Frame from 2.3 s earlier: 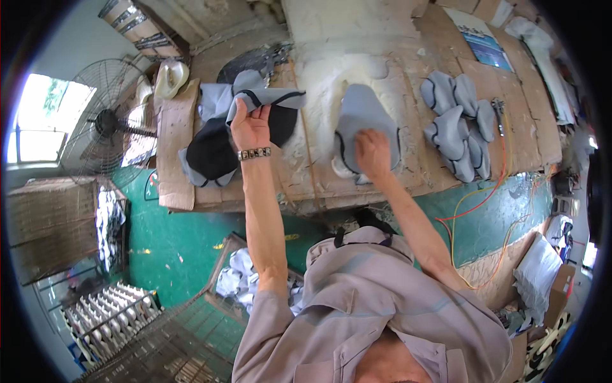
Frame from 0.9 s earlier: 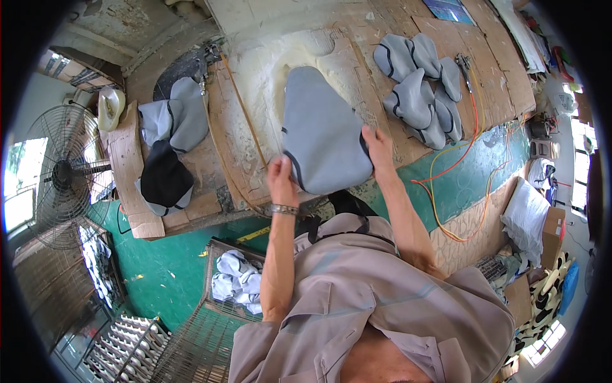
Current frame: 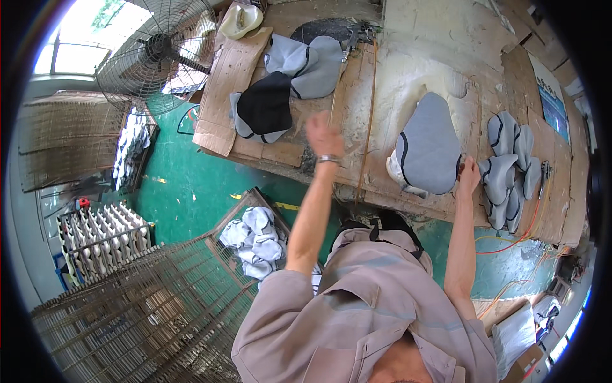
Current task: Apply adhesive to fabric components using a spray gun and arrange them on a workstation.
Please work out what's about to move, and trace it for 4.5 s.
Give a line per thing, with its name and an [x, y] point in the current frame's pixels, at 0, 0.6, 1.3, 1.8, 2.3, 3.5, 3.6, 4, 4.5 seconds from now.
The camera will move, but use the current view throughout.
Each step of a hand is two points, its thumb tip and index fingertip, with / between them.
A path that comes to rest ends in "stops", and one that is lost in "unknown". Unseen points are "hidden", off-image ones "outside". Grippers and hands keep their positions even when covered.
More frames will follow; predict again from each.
gray fabric saddle cover with black trim: [265, 105] [321, 115] [431, 171] [427, 140] [433, 142] stops
gray fabric saddle cover with black trim: [246, 127] [246, 127] [246, 127] [246, 127] [246, 127] [246, 127] [246, 127] [237, 112] [328, 156]
left hand: [333, 128]/[328, 114] [291, 92]/[298, 88] [389, 167]/[396, 169] [399, 135]/[394, 138] [413, 165]/[417, 164] [289, 301]/[307, 266] [275, 153]/[278, 153] [247, 121]/[247, 130] [307, 172]/[312, 147]
right hand: [467, 158]/[464, 163] [395, 193]/[380, 195] [462, 188]/[458, 188] [457, 165]/[453, 168] [467, 184]/[464, 184] [409, 200]/[408, 197] [412, 204]/[410, 202] [407, 219]/[406, 217] [383, 163]/[357, 164]

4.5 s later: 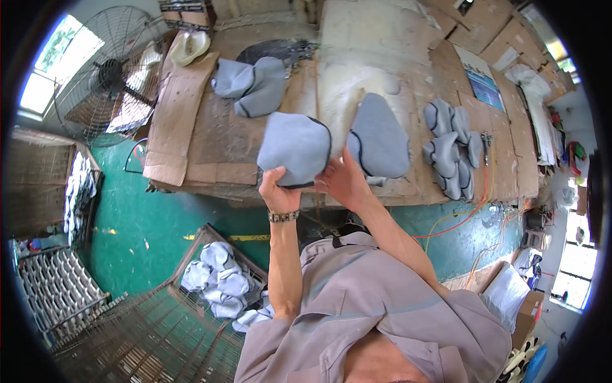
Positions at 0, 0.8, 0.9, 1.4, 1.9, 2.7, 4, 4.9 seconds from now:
gray fabric saddle cover with black trim: [295, 148] [384, 158] [384, 154] [372, 139] [380, 139] stops
metal spray gun with green collar: [298, 52] [298, 52] [298, 52] [298, 52] [298, 52] [298, 52] [301, 46] [295, 28]
left hand: [275, 169]/[276, 148] [350, 173]/[353, 175] [350, 167]/[352, 169] [343, 142]/[338, 147] [318, 162]/[310, 157] [296, 72]/[302, 77] [302, 43]/[309, 51] [320, 91]/[323, 90]
right hand: [342, 151]/[318, 159] [414, 178]/[408, 178] [415, 170]/[410, 172] [402, 145]/[401, 153] [370, 165]/[376, 143] [371, 148]/[375, 134] stops

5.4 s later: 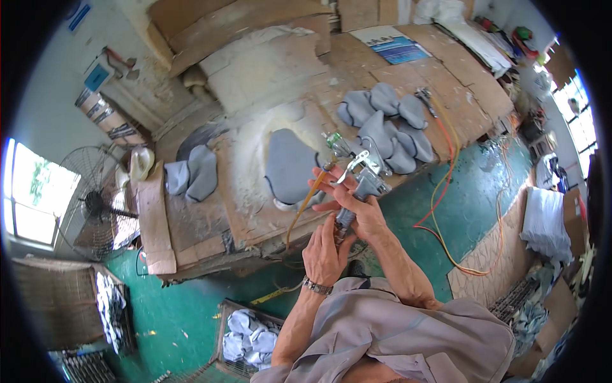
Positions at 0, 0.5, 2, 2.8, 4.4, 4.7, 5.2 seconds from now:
metal spray gun with green collar: [361, 174] [441, 228] [390, 275] [418, 273] [350, 278] [354, 283] [279, 302]
left hand: [346, 235]/[329, 215] [391, 225]/[392, 212] [328, 227]/[328, 226] [287, 316]/[286, 320] [266, 293]/[263, 291] [272, 296]/[275, 300] [273, 304]/[277, 307]
right hand: [340, 191]/[326, 165] [413, 240]/[405, 221] [379, 280]/[381, 269] [418, 288]/[420, 247] [359, 283]/[359, 272] [358, 287]/[355, 259] [289, 307]/[285, 273]

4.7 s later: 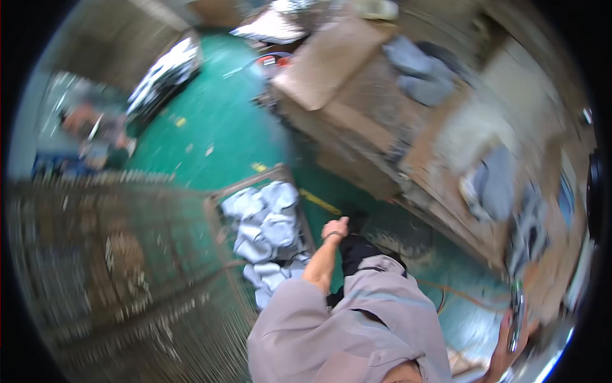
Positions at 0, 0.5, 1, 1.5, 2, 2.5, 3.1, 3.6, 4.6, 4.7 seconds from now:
metal spray gun with green collar: [515, 314] [519, 302] [497, 323] [484, 345] [480, 366] [495, 366] [516, 344] [528, 327] [525, 334] [526, 334]
left hand: [344, 220]/[338, 224] [331, 224]/[330, 229] [342, 209]/[340, 210] [329, 223]/[328, 224] [351, 237]/[348, 236] [357, 248]/[354, 248] [464, 210]/[467, 203] [487, 220]/[493, 192] [424, 220]/[424, 212] [425, 220]/[426, 212]
right hand: [509, 317]/[521, 299] [509, 304]/[532, 282] [491, 326]/[513, 306] [480, 348]/[499, 328] [473, 369]/[498, 350] [487, 369]/[507, 355] [510, 350]/[523, 335] [524, 330]/[532, 317] [522, 338]/[530, 325] [521, 340]/[529, 326]

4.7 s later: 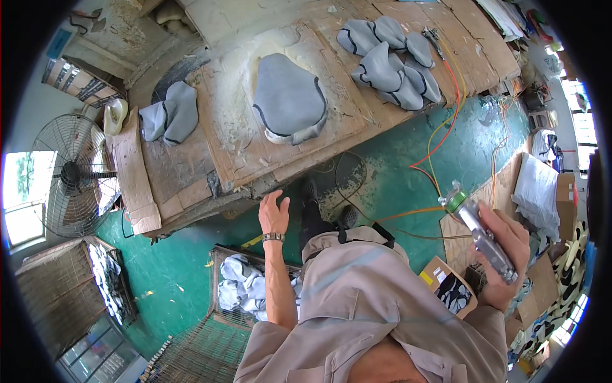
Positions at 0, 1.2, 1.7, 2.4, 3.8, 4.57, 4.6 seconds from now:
metal spray gun with green collar: [479, 235] [419, 211] [412, 173] [421, 189] [449, 244] [441, 270] [443, 269]
left hand: [287, 199]/[281, 192] [421, 214]/[432, 202] [429, 232]/[454, 228] [423, 263]/[461, 250] [277, 128]/[271, 116] [275, 103]/[271, 96] [276, 103]/[272, 96]
right hand: [471, 255]/[478, 214] [405, 214]/[398, 184] [414, 209]/[421, 178] [422, 217]/[428, 183] [453, 256]/[456, 220] [442, 273]/[443, 242] [443, 275]/[444, 242]

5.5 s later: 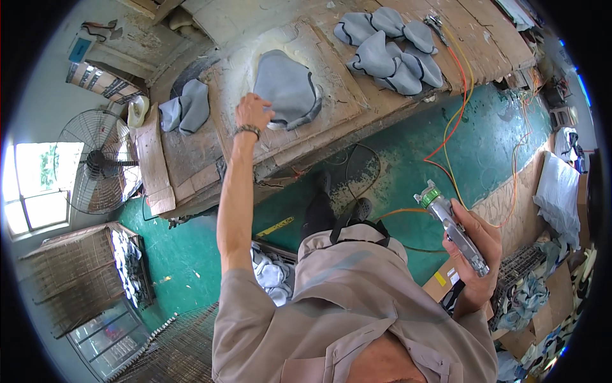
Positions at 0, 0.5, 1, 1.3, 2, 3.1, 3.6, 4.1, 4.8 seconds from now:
gray fabric saddle cover with black trim: [284, 87] [264, 100] [188, 151] [159, 118] [200, 92] stops
metal spray gun with green collar: [453, 231] [410, 235] [286, 196] [275, 186] [287, 175] [343, 206] [367, 211] [391, 258] [361, 274]
left hand: [271, 114]/[268, 106] [253, 137]/[249, 129] [177, 146]/[175, 143] [148, 125]/[145, 122] [160, 195]/[159, 174] [346, 249]/[351, 236] [301, 197]/[297, 176] [285, 241]/[285, 240] [284, 239]/[285, 238]
right hand: [448, 239]/[457, 197] [396, 245]/[408, 200] [283, 210]/[285, 168] [270, 197]/[274, 160] [292, 194]/[283, 151] [350, 236]/[346, 213] [368, 228]/[364, 176] [393, 270]/[403, 222] [358, 283]/[363, 241]

